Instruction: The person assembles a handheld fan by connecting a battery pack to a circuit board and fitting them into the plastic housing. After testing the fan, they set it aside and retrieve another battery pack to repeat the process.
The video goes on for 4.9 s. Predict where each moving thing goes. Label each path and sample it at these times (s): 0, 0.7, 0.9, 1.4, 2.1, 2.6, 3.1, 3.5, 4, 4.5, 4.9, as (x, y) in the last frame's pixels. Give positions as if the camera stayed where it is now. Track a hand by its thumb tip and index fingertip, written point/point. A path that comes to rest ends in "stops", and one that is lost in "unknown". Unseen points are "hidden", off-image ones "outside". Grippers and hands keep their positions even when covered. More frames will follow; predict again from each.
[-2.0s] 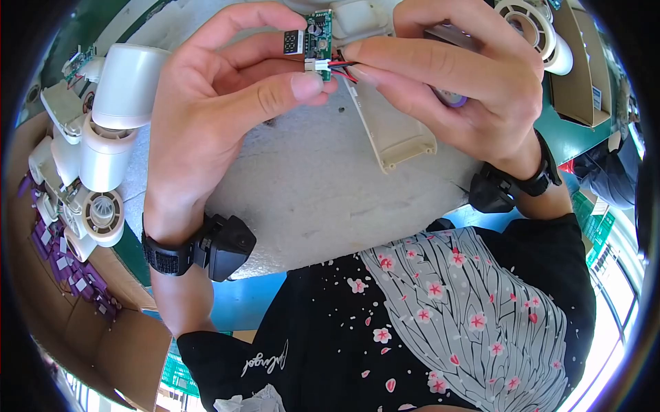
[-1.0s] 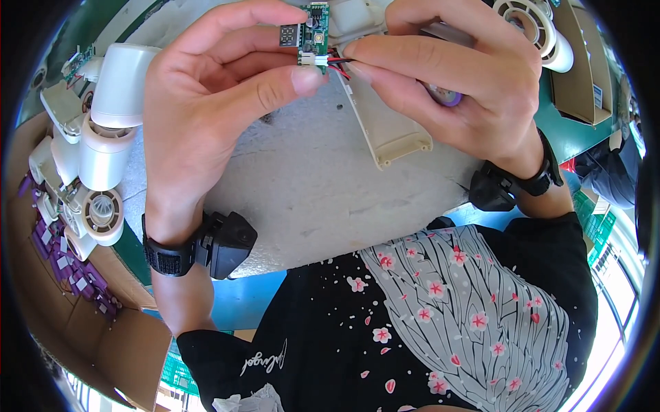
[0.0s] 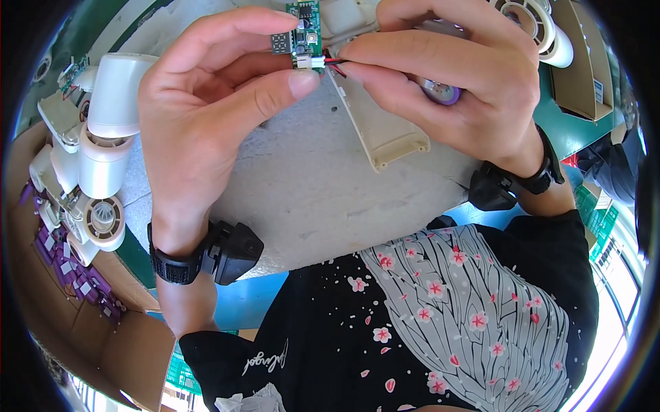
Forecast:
white handheld fan housing: (366, 105) (366, 105) (366, 105) (366, 105) (366, 105) (366, 105) (366, 105) (366, 105) (366, 105) (366, 105) (326, 21)
green circuit board with display: (305, 35) (310, 43) (306, 46) (306, 39) (347, 55) (360, 44) (360, 47) (347, 61) (345, 46) (348, 41) (359, 49)
purple battery pack: (441, 90) (444, 98) (441, 98) (439, 87) (423, 78) (416, 91) (409, 94) (401, 117) stops
left hand: (275, 81)/(264, 17) (294, 90)/(287, 20) (293, 92)/(287, 23) (298, 85)/(292, 15) (330, 85)/(344, 33) (317, 81)/(326, 35) (317, 80)/(334, 42) (310, 86)/(322, 36) (319, 80)/(337, 26) (306, 58)/(338, 22) (315, 70)/(356, 32)
right hand: (384, 85)/(380, 65) (409, 82)/(409, 63) (406, 84)/(406, 65) (384, 75)/(379, 53) (359, 76)/(340, 23) (358, 73)/(348, 22) (359, 68)/(341, 26) (372, 68)/(347, 42) (368, 56)/(354, 31) (361, 52)/(362, 22) (440, 78)/(440, 49)

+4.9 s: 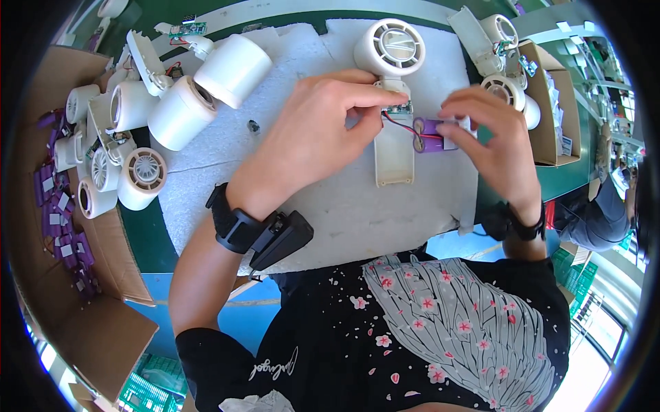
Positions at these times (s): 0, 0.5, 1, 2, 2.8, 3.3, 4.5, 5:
white handheld fan housing: (392, 84) (397, 83) (395, 86) (391, 81) (391, 87) (386, 84) (373, 82) (387, 87)
green circuit board with display: (398, 107) (394, 110) (389, 109) (390, 105) (387, 120) (381, 121) (373, 106) (393, 119)
purple battery pack: (433, 135) (429, 136) (426, 135) (429, 132) (425, 144) (428, 140) (435, 167) (397, 167)
small white backing paper: (454, 134) (445, 136) (442, 136) (445, 132) (439, 140) hidden hidden hidden
left hand: (367, 115)/(398, 96) (377, 124)/(401, 103) (374, 125)/(398, 100) (378, 118)/(398, 95) (373, 134)/(394, 109) (362, 136)/(384, 113) (363, 120)/(376, 89) (368, 134)/(390, 104)
right hand: (443, 134)/(446, 115) (450, 155)/(450, 145) (447, 150)/(446, 141) (448, 146)/(447, 139) (442, 160)/(445, 151) (498, 77)/(500, 64) (437, 209)/(404, 123) (397, 208)/(388, 141)

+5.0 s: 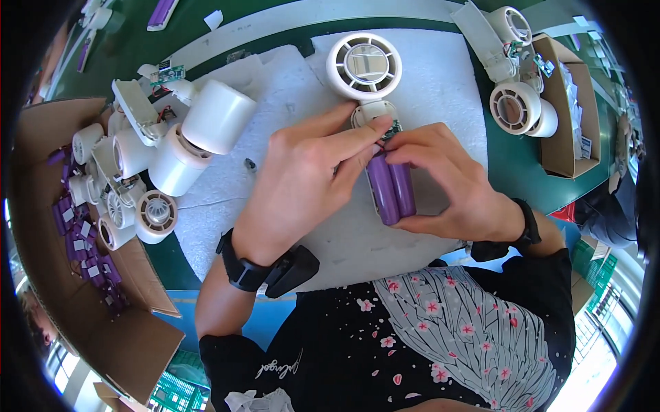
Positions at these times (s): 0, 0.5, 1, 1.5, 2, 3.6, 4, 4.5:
white handheld fan housing: (375, 108) (378, 114) (381, 116) (385, 113) (388, 114) outside stops
green circuit board with display: (390, 132) (395, 139) (395, 142) (394, 143) (398, 144) hidden hidden hidden
purple battery pack: (391, 187) (391, 186) (387, 188) (388, 190) (387, 188) outside stops
white handheld fan housing: (82, 188) (82, 188) (82, 188) (82, 188) (82, 188) (82, 188) (82, 188) (100, 162)
left hand: (366, 149)/(386, 118) (365, 156)/(394, 125) (380, 183)/(397, 129) (386, 185)/(399, 128) (384, 185)/(400, 127) (389, 127)/(401, 75) (145, 214)/(125, 167) (97, 180)/(87, 150)
right hand: (401, 216)/(385, 158) (409, 222)/(415, 191) (402, 220)/(424, 199) (411, 222)/(436, 191) (403, 217)/(426, 190) (521, 379)/(527, 368) (548, 298)/(557, 260) outside

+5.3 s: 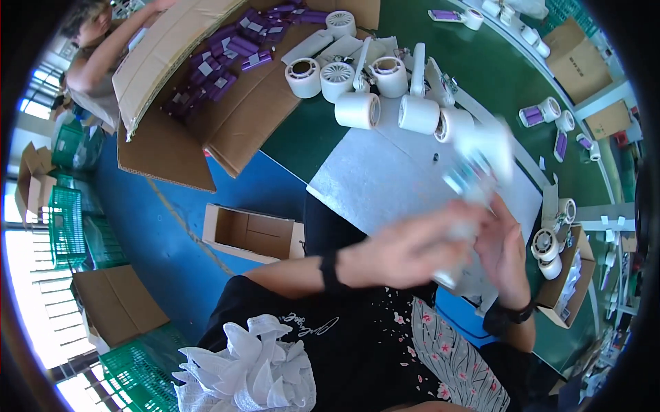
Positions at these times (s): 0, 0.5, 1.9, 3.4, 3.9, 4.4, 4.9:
white handheld fan housing: (472, 191) (509, 199) stops
green circuit board with display: (466, 173) hidden (482, 205) (481, 208) (484, 207) stops
purple battery pack: hidden hidden (509, 232) (525, 229) (519, 238) (515, 234) (512, 235)
left hand: (448, 254)/(467, 222) (274, 52)/(273, 34) (476, 207)/(490, 204) (474, 219)/(484, 213) (487, 220)/(489, 215) (490, 212)/(491, 211) (485, 215)/(492, 212)
right hand: (511, 222)/(476, 193) (501, 205)/(506, 197) (489, 223)/(503, 213) (505, 228)/(514, 220) (498, 231)/(505, 221) (492, 227)/(498, 214) (490, 226)/(493, 216)

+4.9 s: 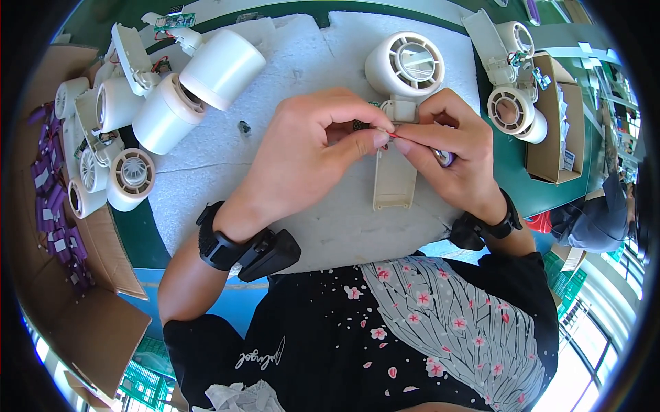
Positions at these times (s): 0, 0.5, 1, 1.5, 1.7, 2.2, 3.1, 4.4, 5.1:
green circuit board with display: (363, 127) (376, 120) (379, 113) (389, 121) (390, 122) (399, 119) (409, 119) (411, 119) (397, 123)
purple battery pack: (443, 153) (445, 154) (448, 151) (440, 163) (440, 157) (420, 170) stops
left hand: (379, 145)/(389, 128) (378, 149)/(388, 109) (380, 145)/(380, 102) (373, 142)/(395, 99) (364, 141)/(402, 100) (372, 137)/(400, 101) (373, 129)/(396, 110) (381, 135)/(407, 100) (369, 138)/(401, 99)
right hand: (402, 145)/(396, 130) (401, 146)/(395, 131) (406, 140)/(402, 123) (401, 153)/(399, 138) (409, 150)/(406, 127) (408, 137)/(410, 100) (401, 133)/(411, 98) (406, 128)/(416, 112) (405, 134)/(407, 114)

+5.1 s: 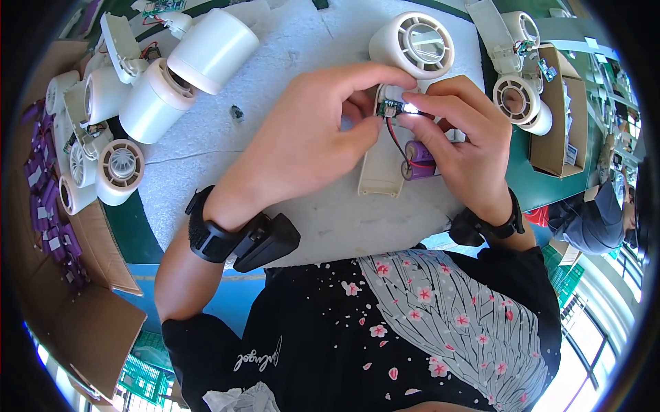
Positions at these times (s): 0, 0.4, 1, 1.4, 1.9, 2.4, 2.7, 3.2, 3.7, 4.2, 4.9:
white handheld fan housing: (400, 87) (400, 87) (400, 87) (400, 87) (390, 67) (386, 73) (389, 69) (392, 68) (392, 67) (402, 66) (384, 61)
green circuit board with display: (398, 108) (398, 109) (391, 97) (400, 117) (389, 94) (384, 99) (386, 96) (388, 92) (390, 91) (398, 90) (385, 86)
purple battery pack: (421, 160) (421, 160) (421, 160) (421, 160) (421, 160) (433, 127) (431, 124) (433, 121) (432, 122) (449, 120) (447, 153)
left hand: (368, 124)/(402, 84) (373, 122)/(402, 87) (376, 116)/(404, 85) (376, 116)/(408, 102) (367, 111)/(403, 84) (369, 113)/(395, 90) (375, 107)/(398, 87) (377, 103)/(400, 83) (375, 104)/(399, 85) (379, 105)/(403, 84) (377, 104)/(397, 69)
right hand: (406, 120)/(408, 100) (407, 120)/(408, 97) (408, 118)/(408, 95) (412, 116)/(424, 104) (423, 86)/(426, 75) (449, 132)/(451, 120) (449, 137)/(450, 129) (450, 134)/(452, 122) (451, 131)/(453, 123) (533, 32)/(535, 17) (457, 180)/(407, 91)

